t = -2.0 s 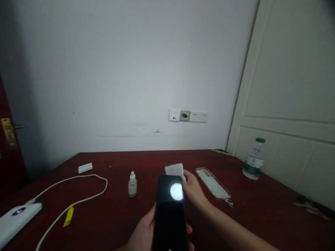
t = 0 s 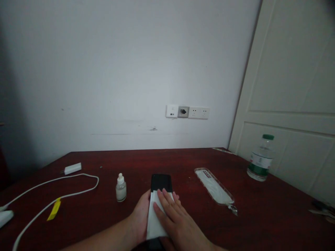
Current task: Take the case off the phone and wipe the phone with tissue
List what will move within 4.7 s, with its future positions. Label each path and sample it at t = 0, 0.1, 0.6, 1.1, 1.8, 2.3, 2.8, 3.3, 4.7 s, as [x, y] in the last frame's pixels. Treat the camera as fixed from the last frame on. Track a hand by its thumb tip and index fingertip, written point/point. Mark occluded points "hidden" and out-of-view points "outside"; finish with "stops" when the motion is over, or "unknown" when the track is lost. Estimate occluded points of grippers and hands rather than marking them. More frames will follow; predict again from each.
black smartphone: [161, 184] [161, 185] [162, 193] [162, 196] [163, 191] stops
folded white tissue: [156, 216] [155, 219] [153, 229] [160, 231] [162, 228] [163, 229] [163, 230] [163, 231] [157, 229]
right hand: [167, 233]/[152, 206] [163, 233]/[152, 210] outside/[148, 239] outside/[156, 247] [168, 250]/[157, 228] unknown

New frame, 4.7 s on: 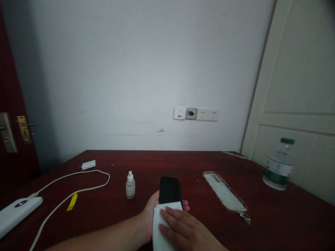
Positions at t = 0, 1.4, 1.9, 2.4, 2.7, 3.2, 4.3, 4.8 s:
right hand: [171, 246]/[160, 228] [171, 246]/[160, 229] [171, 243]/[160, 229] [171, 242]/[160, 228] [172, 246]/[162, 235] [177, 240]/[165, 228] [175, 241]/[164, 229] [170, 247]/[159, 232]

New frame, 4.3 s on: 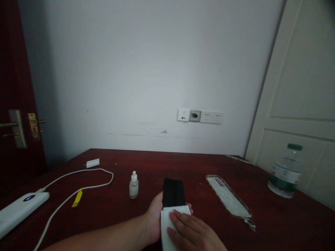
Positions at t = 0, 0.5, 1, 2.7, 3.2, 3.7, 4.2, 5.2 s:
black smartphone: [174, 195] [174, 194] [174, 192] [173, 195] [173, 188] [174, 187] [174, 190] [174, 188]
folded white tissue: [172, 228] [166, 227] [175, 225] [166, 229] [172, 220] [173, 218] [168, 222] [169, 219]
right hand: [180, 243]/[169, 230] [175, 250]/[163, 233] [180, 240]/[171, 225] outside/[164, 237] [175, 247]/[169, 214] [175, 245]/[170, 214] [175, 238]/[164, 221] [173, 250]/[167, 214]

